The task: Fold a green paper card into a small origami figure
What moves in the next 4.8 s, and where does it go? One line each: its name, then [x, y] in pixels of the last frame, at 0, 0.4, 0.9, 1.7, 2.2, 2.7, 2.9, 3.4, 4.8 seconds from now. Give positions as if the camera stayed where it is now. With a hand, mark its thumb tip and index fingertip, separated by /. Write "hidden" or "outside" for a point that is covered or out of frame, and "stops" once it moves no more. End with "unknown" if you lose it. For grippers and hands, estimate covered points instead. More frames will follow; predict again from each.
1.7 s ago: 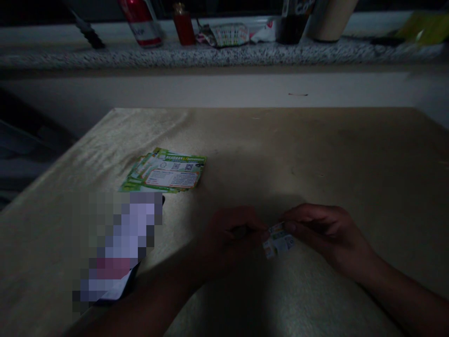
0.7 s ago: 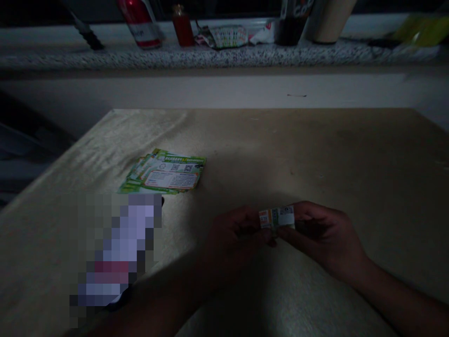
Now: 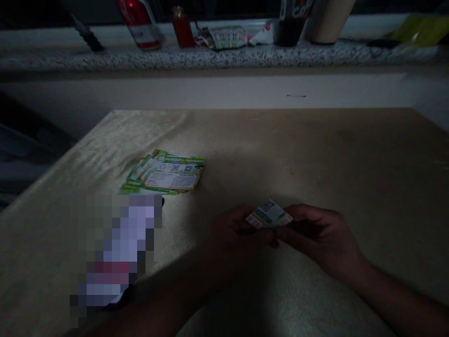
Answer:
small folded printed paper: [269, 215] [268, 220] [264, 224] [262, 231] [268, 233] [266, 242] [268, 243] [270, 251] [270, 236]
left hand: [278, 232]/[271, 224] [278, 236]/[272, 231] [269, 234]/[258, 236] [271, 235]/[267, 236] [267, 233]/[263, 230] [260, 232]/[258, 235] [258, 237]/[258, 239] [259, 240]/[256, 249] [259, 225]/[259, 229]
right hand: [275, 237]/[276, 227] [274, 237]/[270, 243] [274, 238]/[279, 246] [275, 246]/[284, 248] [282, 231]/[289, 228] [288, 231]/[329, 245] [286, 233]/[328, 246] [286, 233]/[323, 243] [291, 227]/[338, 246]

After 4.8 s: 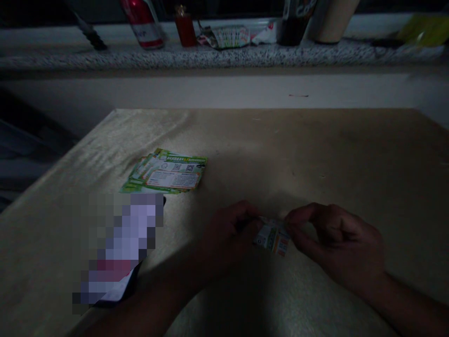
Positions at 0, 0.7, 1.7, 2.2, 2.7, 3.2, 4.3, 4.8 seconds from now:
small folded printed paper: [272, 236] [272, 233] [274, 229] [280, 229] [280, 236] [266, 230] [267, 245] [266, 251]
left hand: [260, 225]/[260, 229] [257, 223]/[264, 223] [259, 219]/[263, 223] [274, 245]/[281, 228] [278, 240]/[284, 240] [274, 230]/[276, 231] [263, 238]/[263, 241] [256, 238]/[254, 245]
right hand: [293, 228]/[340, 247] [290, 229]/[341, 253] [294, 220]/[341, 242] [289, 216]/[325, 219] [283, 225]/[289, 230] [279, 234]/[281, 245] [283, 238]/[277, 245] [280, 242]/[278, 251]

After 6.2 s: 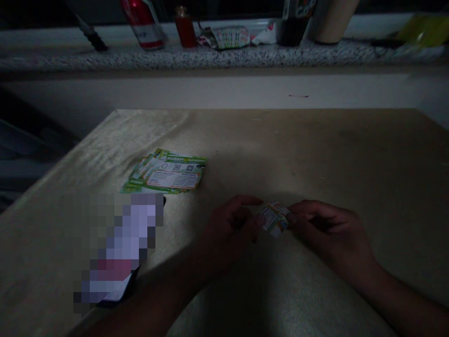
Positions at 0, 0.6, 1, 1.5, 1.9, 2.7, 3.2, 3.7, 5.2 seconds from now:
small folded printed paper: [274, 219] [272, 233] [270, 230] stops
left hand: [265, 220]/[265, 210] [258, 235]/[270, 208] [260, 244]/[265, 227] [264, 242]/[264, 236] [259, 239]/[259, 235] [254, 225]/[253, 228] [254, 215]/[251, 218] [256, 215]/[250, 217] [256, 223]/[264, 214]
right hand: [286, 219]/[286, 220] [284, 226]/[282, 227] [289, 240]/[281, 236] [283, 238]/[274, 232] [282, 237]/[275, 234] [282, 226]/[279, 226] [279, 217]/[281, 224] [278, 216]/[283, 227] [273, 220]/[282, 226]

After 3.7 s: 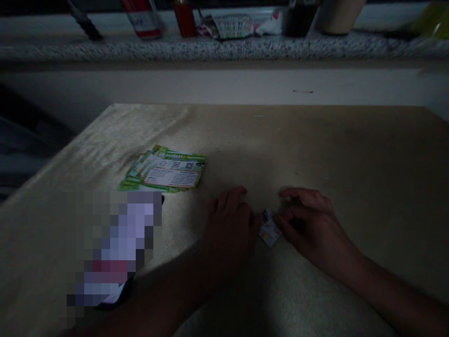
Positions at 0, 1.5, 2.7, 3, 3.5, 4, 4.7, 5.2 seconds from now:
small folded printed paper: [269, 228] [270, 230] [272, 221] [278, 226] [281, 226] [277, 226] [274, 224] [270, 224]
left hand: [257, 216]/[251, 217] [257, 224]/[265, 214] [265, 217]/[266, 209] [267, 222]/[262, 206] [270, 226]/[262, 210] [272, 223]/[257, 209] [275, 227]/[257, 205] [279, 235]/[256, 207]
right hand: [280, 217]/[285, 229] [275, 221]/[284, 227] [285, 221]/[287, 228] [280, 230]/[283, 217] [279, 229]/[289, 220] [279, 227]/[300, 218] [282, 228]/[296, 222] [281, 232]/[296, 227]

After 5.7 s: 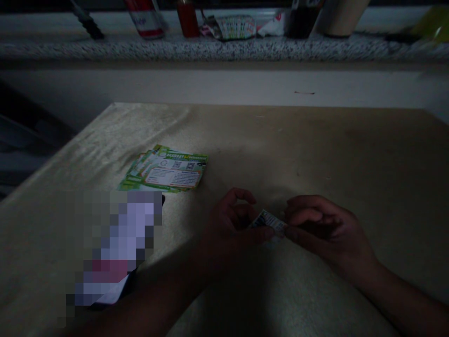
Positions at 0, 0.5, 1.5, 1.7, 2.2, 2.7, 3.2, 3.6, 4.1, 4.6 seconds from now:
small folded printed paper: [269, 225] [271, 232] [277, 252] [277, 254] [275, 252] [272, 244] [279, 230] [283, 228] stops
left hand: [278, 235]/[253, 206] [278, 241]/[255, 208] [285, 261]/[265, 218] [283, 265]/[264, 219] [283, 265]/[262, 221] [282, 252]/[259, 217] [278, 237]/[259, 210] [282, 239]/[260, 215] [283, 237]/[262, 220] [281, 244]/[266, 216]
right hand: [285, 231]/[289, 212] [283, 239]/[284, 236] [291, 265]/[293, 269] [293, 273]/[295, 278] [292, 268]/[297, 275] [286, 255]/[285, 260] [290, 237]/[290, 245] [283, 235]/[285, 244] [280, 234]/[282, 245] [280, 236]/[284, 249]

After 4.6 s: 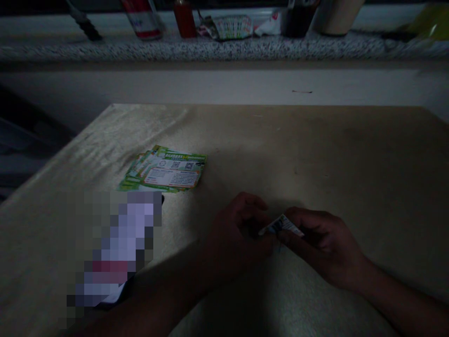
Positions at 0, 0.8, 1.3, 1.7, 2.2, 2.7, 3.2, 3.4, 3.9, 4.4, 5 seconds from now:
small folded printed paper: [281, 227] [284, 228] [285, 226] [285, 226] [284, 226] [283, 227] [283, 224] [284, 224] [281, 222] [283, 221] [274, 220]
left hand: [279, 241]/[264, 214] [279, 235]/[249, 211] [277, 234]/[253, 213] [275, 237]/[244, 224] [275, 235]/[254, 221] [268, 228]/[240, 229] [270, 231]/[258, 226] [269, 231]/[256, 232] [268, 229]/[257, 229] [270, 230]/[257, 235] [270, 227]/[265, 219]
right hand: [278, 234]/[282, 247] [279, 231]/[279, 242] [281, 227]/[281, 238] [281, 229]/[281, 240] [281, 230]/[282, 242] [280, 232]/[294, 247] [279, 228]/[286, 240] [279, 227]/[286, 240] [277, 226]/[282, 237] [275, 223]/[280, 236] [279, 226]/[282, 238]

